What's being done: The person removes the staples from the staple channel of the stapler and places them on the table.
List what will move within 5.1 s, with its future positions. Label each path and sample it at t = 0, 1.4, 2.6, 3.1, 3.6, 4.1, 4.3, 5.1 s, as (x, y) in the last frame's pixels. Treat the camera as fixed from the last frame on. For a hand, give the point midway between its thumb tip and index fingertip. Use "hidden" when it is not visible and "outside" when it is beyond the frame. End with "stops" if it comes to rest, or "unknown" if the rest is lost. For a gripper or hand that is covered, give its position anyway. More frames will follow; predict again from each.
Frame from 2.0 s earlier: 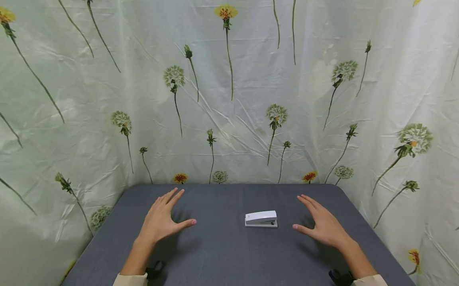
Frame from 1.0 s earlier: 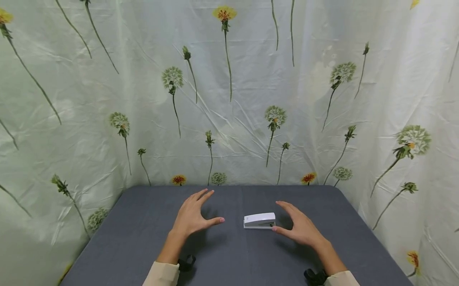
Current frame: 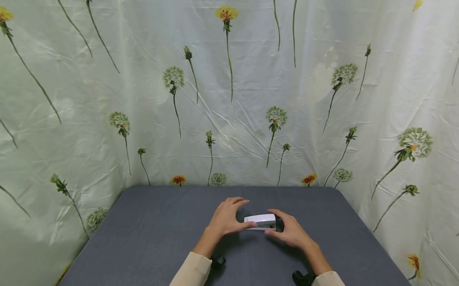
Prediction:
white stapler: (260, 222) (264, 222) (261, 220) (256, 220) (251, 220) (248, 222) stops
left hand: (250, 213) (263, 220) (257, 215) (248, 213) (241, 214) (233, 216) (232, 217) (225, 222)

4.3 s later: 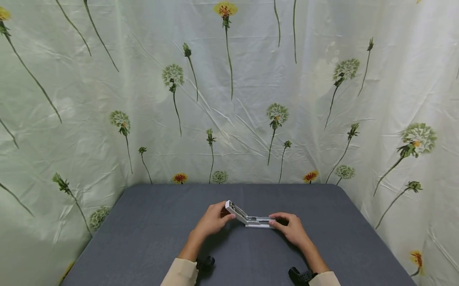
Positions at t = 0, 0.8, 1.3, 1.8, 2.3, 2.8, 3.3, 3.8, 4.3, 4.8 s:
left hand: (233, 215) (226, 220) (229, 214) (243, 211) (256, 219) (255, 223) (255, 223) (257, 220) stops

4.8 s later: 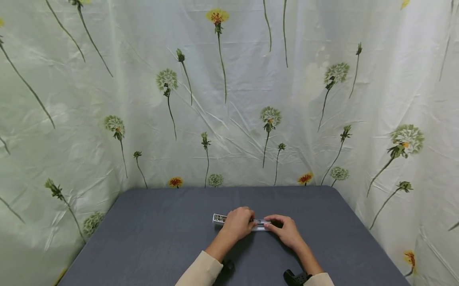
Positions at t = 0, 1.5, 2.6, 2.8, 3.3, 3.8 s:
silver strip of staples: (255, 220) (248, 217) (229, 210) (224, 209) (208, 207) (202, 214)
left hand: (254, 224) (245, 219) (226, 213) (220, 212) (204, 209) (197, 215)

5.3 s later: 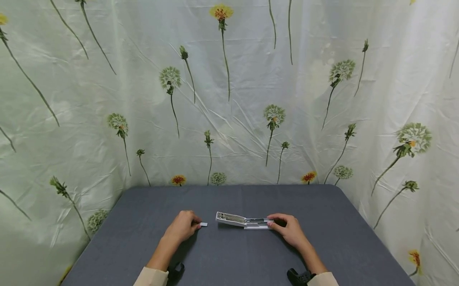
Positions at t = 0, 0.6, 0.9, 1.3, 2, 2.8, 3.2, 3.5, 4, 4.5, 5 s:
left hand: (198, 227) (198, 227) (198, 223) (202, 215) (221, 209) (244, 212) (250, 217) (255, 222) (260, 225) stops

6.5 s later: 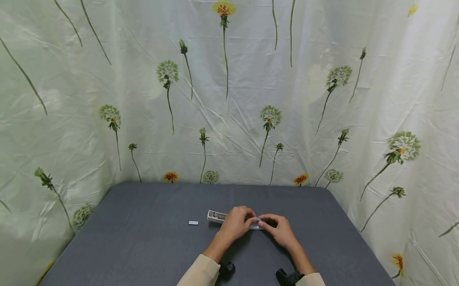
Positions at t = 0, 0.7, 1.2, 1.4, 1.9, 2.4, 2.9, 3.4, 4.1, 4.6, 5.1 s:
silver strip of staples: (257, 218) (254, 216) (248, 213) (245, 212) (235, 210) (226, 209) (212, 204) (196, 204) (183, 210) (180, 218) (182, 222)
left hand: (254, 221) (250, 217) (244, 214) (241, 214) (231, 212) (221, 211) (206, 207) (190, 207) (176, 211) (175, 220) (176, 223)

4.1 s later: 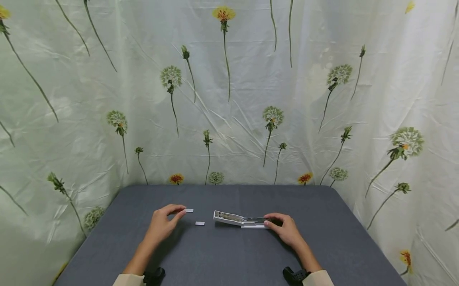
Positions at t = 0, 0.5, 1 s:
silver strip of staples: (189, 211) (187, 218) (188, 222)
left hand: (182, 212) (181, 220) (183, 223)

